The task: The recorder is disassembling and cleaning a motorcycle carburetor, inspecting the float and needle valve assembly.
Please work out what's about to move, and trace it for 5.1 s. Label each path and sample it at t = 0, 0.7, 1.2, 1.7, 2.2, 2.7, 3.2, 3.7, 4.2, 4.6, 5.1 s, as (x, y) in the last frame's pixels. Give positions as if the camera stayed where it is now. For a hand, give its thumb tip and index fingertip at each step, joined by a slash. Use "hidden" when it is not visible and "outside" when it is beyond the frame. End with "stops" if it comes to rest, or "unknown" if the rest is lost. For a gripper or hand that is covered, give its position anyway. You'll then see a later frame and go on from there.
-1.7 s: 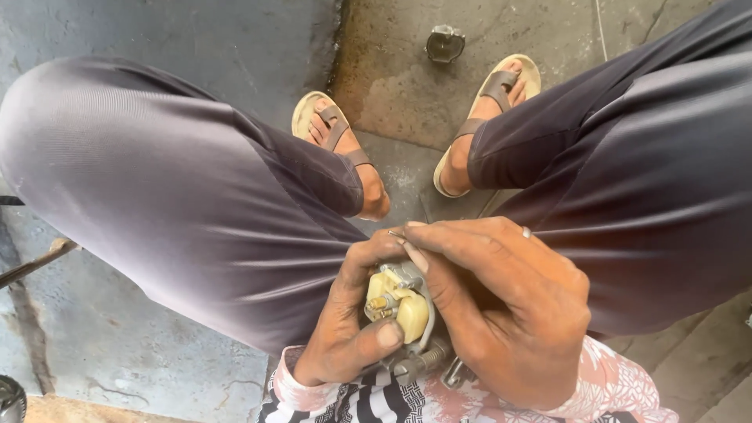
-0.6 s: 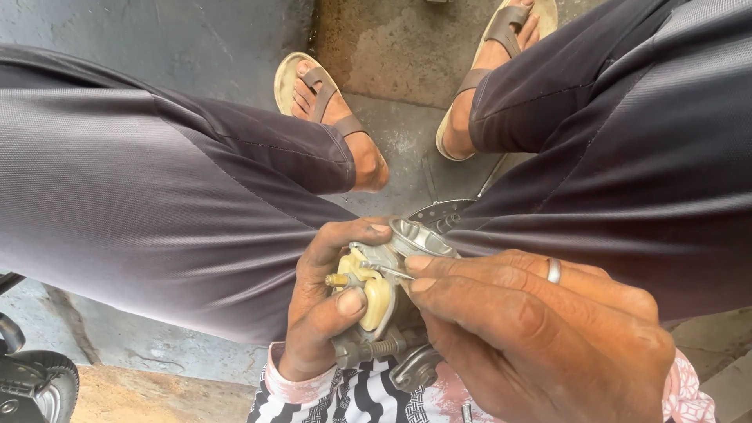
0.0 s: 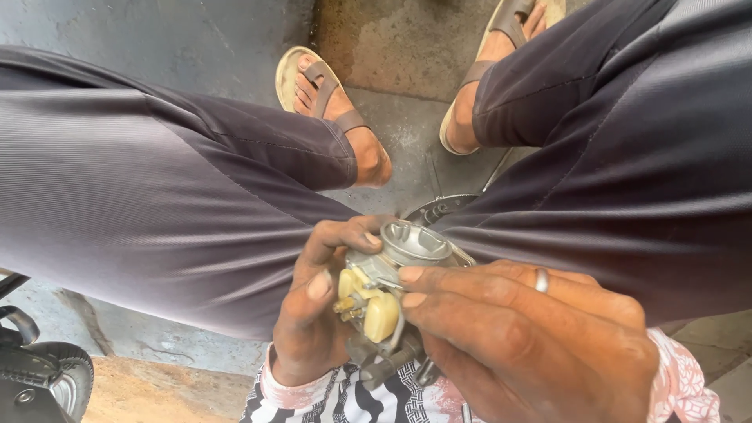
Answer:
carburetor body with cream float: (390, 296) (371, 298) (373, 298) (379, 294) (387, 297) (375, 304) (374, 297) (385, 290) (377, 293) (357, 294) (370, 292)
thin metal float pin: (390, 284) (371, 293) (361, 287) (359, 285) (377, 292) (393, 304) (416, 283) (433, 270) (430, 271) (434, 257) (420, 260)
left hand: (324, 280)/(370, 244) (316, 266)/(347, 234) (325, 265)/(352, 235) (334, 266)/(352, 232) (362, 280)/(369, 244) (364, 303)/(375, 253) (338, 273)/(370, 249) (356, 269)/(377, 238) (350, 269)/(368, 239) (330, 274)/(355, 246) (341, 268)/(359, 238)
right hand: (404, 314)/(425, 284) (379, 328)/(402, 315) (362, 317)/(386, 307) (359, 323)/(388, 312) (389, 301)/(403, 302) (412, 301)/(389, 276) (439, 279)/(427, 257) (456, 267)/(452, 240) (452, 267)/(447, 242) (451, 254)/(453, 240) (440, 255)/(436, 229)

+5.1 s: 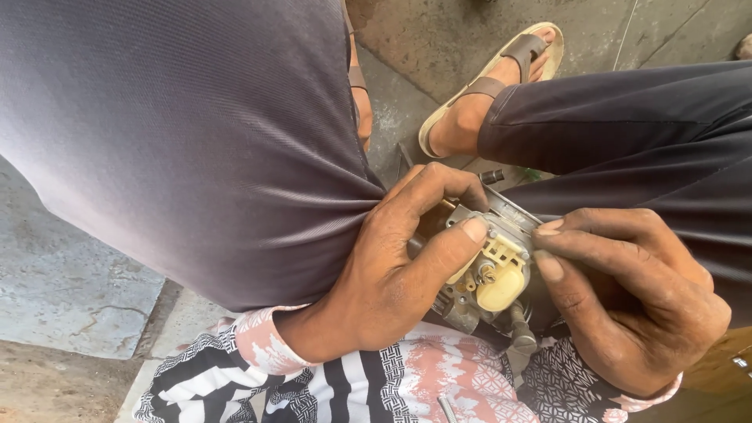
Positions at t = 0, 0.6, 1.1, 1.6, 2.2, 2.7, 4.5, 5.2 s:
carburetor body with cream float: (490, 266) (490, 265) (491, 264) (489, 263) (490, 240) (493, 212) (589, 217) (543, 189)
thin metal float pin: (521, 251) (522, 252) (522, 252) (521, 250) (542, 225) hidden hidden hidden
left hand: (474, 231)/(483, 208) (476, 229)/(484, 209) (478, 231)/(487, 208) (474, 228)/(485, 207) (477, 248)/(485, 188) (507, 267)/(476, 159) (666, 366)/(554, 124) (536, 274)/(521, 35)
right hand: (547, 254)/(562, 229) (542, 259)/(559, 234) (539, 257)/(555, 236) (541, 257)/(553, 235) (572, 221)/(576, 207) unknown

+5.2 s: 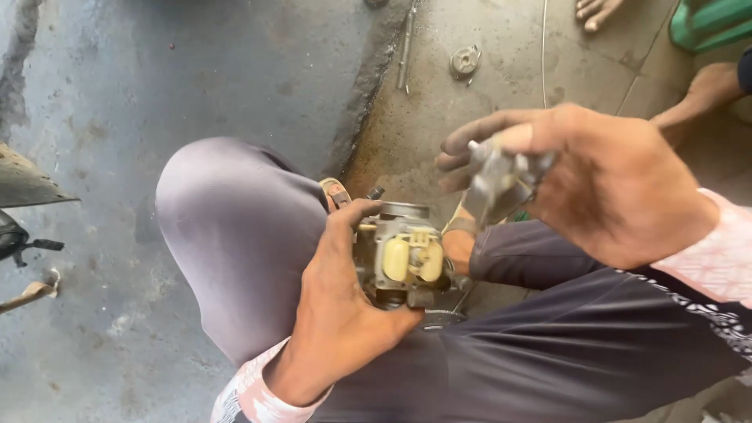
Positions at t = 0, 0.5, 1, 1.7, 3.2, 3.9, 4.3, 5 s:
carburetor body with cream float: (408, 256) (409, 263) (405, 256) (394, 248) (390, 244) (377, 244) (372, 242) (377, 233)
metal float bowl cover: (505, 179) (489, 174) (478, 165) (486, 175) (468, 213) (473, 228) (445, 230) (467, 212)
left hand: (425, 299)/(375, 202) (422, 308)/(380, 214) (417, 303)/(372, 212) (411, 298)/(366, 208) (407, 288)/(358, 204) (404, 286)/(343, 204) (407, 280)/(338, 202) (410, 274)/(337, 200)
right hand: (517, 138)/(455, 144) (514, 116)/(460, 142) (500, 155)/(466, 129) (519, 179)/(455, 128) (491, 206)/(448, 177) (476, 254)/(460, 183) (433, 260)/(435, 183) (458, 231)/(469, 178)

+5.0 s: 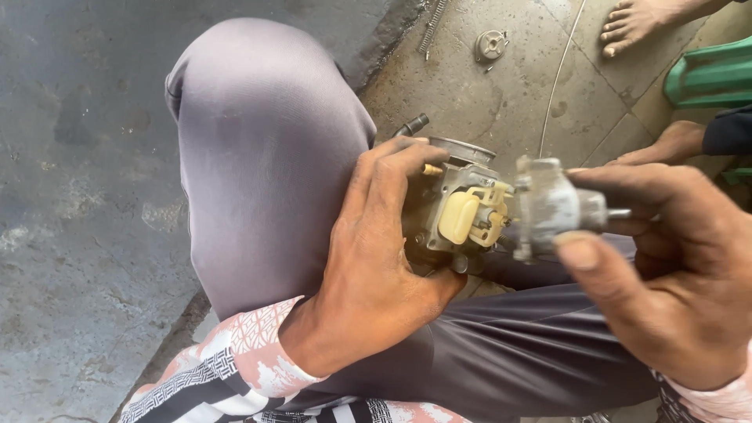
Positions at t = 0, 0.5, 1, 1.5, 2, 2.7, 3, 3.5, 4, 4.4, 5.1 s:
carburetor body with cream float: (458, 206) (444, 203) (439, 199) (457, 212) (468, 219) (474, 214) (467, 216) (468, 215) (464, 218) (487, 228) (487, 222)
metal float bowl cover: (555, 210) (499, 213) (477, 211) (483, 222) (486, 225) (495, 213) (497, 216) (503, 211) (497, 212) (484, 251) (498, 267)
left hand: (469, 261)/(434, 152) (479, 257)/(426, 149) (480, 255)/(430, 147) (477, 277)/(448, 155) (473, 293)/(454, 162) (490, 244)/(456, 158) (509, 239)/(452, 162) (483, 225)/(451, 165) (465, 216)/(448, 165) (457, 243)/(452, 176) (484, 288)/(461, 187)
right hand: (572, 230)/(592, 174) (493, 240)/(545, 181) (468, 258)/(527, 178) (487, 294)/(546, 168) (500, 313)/(547, 239) (501, 282)/(550, 207) (506, 283)/(556, 213) (514, 280)/(564, 202) (510, 283)/(550, 196) (492, 358)/(554, 275) (512, 311)/(561, 271)

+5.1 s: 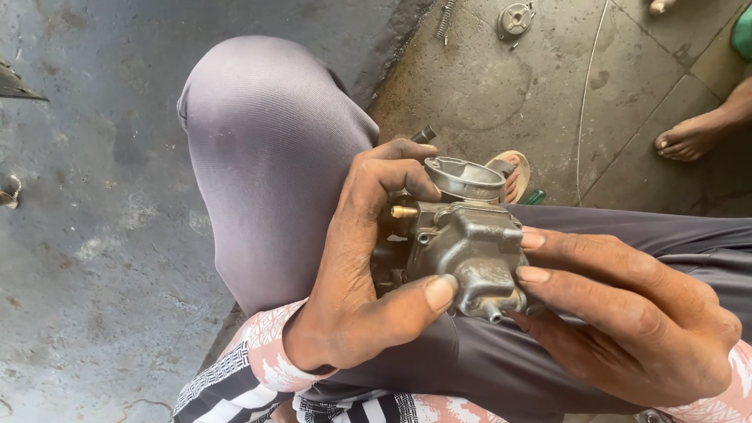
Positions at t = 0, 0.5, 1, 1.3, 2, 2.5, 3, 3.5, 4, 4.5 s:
carburetor body with cream float: (458, 217) (461, 257) (464, 236) (469, 233) (468, 202) (411, 247) (398, 266) (494, 197) (497, 212) (502, 211)
metal float bowl cover: (472, 264) (466, 334) (471, 297) (478, 291) (455, 233) (401, 258) (394, 289) (498, 230) (514, 246) (521, 247)
small screw: (515, 46) (515, 46) (515, 46) (515, 46) (515, 46) (529, 62) (533, 85) (540, 126) (555, 223) (553, 214)
left hand: (441, 289)/(429, 183) (447, 349)/(422, 239) (458, 320)/(432, 224) (463, 314)/(443, 228) (435, 191)/(427, 162) (370, 220)/(371, 203) (355, 211)/(347, 196) (482, 203)/(447, 134) (492, 227)/(451, 152) (496, 228)/(456, 158)
right hand: (502, 306)/(540, 265) (553, 377)/(540, 345) (532, 337)/(537, 317) (530, 335)/(540, 309) unknown

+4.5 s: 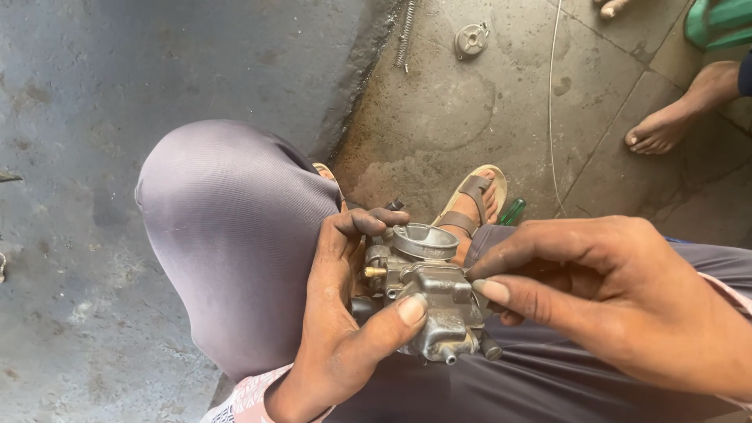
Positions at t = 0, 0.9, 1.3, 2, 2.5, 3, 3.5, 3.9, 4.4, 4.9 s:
carburetor body with cream float: (423, 280) (428, 285) (413, 266) (379, 278) (388, 258) (414, 277) (401, 315) (408, 312) (405, 310) (384, 308)
metal float bowl cover: (442, 315) (430, 324) (408, 304) (398, 293) (392, 286) (418, 300) (427, 332) (448, 352) (443, 357) (423, 359)
small screw: (469, 280) (470, 286) (446, 270) hidden hidden hidden hidden hidden hidden hidden
small screw: (484, 26) (484, 26) (484, 26) (498, 34) hidden hidden hidden (422, 310) (421, 311) (410, 306)
left hand: (412, 304)/(384, 226) (407, 300)/(387, 227) (380, 287)/(364, 219) (319, 280)/(332, 265) (373, 274)/(347, 226) (396, 288)/(379, 232) (403, 310)/(381, 250) (424, 338)/(403, 265) (421, 360)/(396, 268) (414, 359)/(391, 246)
right hand: (502, 293)/(478, 276) (523, 300)/(503, 262) unknown

